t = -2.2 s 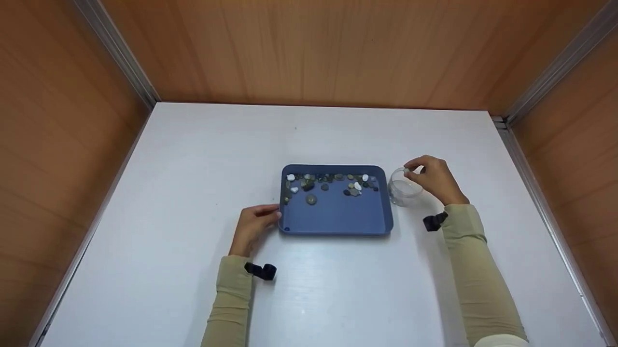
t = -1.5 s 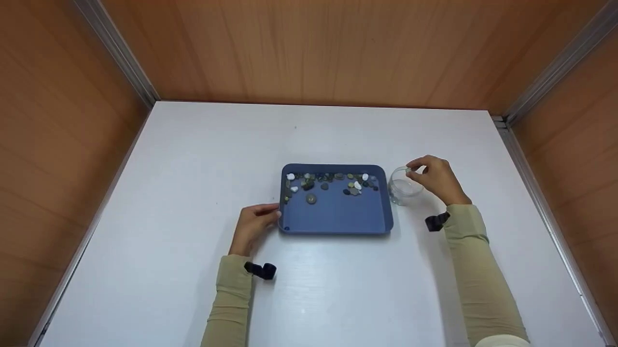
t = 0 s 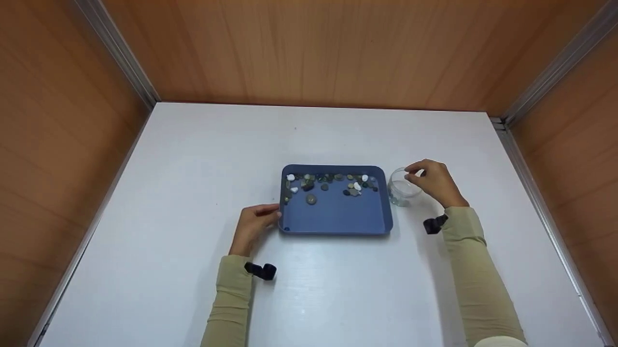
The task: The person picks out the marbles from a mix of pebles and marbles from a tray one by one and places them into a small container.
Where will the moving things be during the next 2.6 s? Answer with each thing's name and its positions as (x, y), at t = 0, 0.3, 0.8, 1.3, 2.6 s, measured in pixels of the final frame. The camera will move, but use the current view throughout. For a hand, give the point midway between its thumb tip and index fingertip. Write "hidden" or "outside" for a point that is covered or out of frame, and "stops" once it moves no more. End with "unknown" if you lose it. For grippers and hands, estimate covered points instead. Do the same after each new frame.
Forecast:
right hand: (402, 174) (399, 174) (391, 171) (376, 169) (339, 172)

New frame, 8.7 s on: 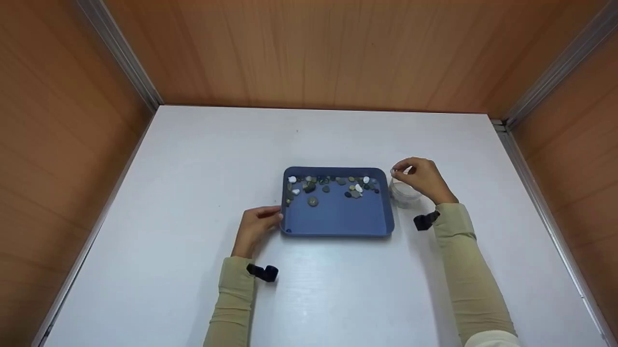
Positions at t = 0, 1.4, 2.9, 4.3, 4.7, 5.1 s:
green glass marble: (394, 172) (404, 179) hidden hidden hidden hidden
right hand: (388, 173) (404, 173) (400, 173) (369, 171) (358, 170) (348, 172)

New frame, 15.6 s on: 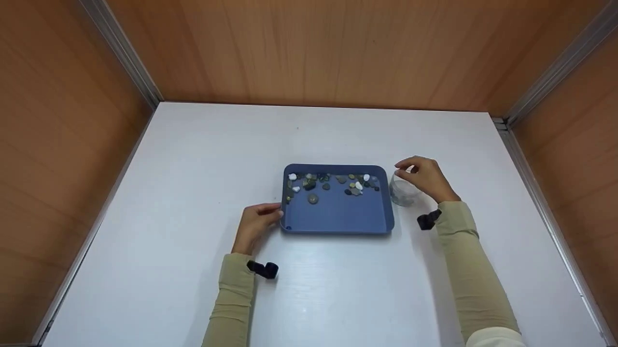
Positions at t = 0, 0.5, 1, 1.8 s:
right hand: (391, 171) (375, 167) (361, 166) (338, 170)

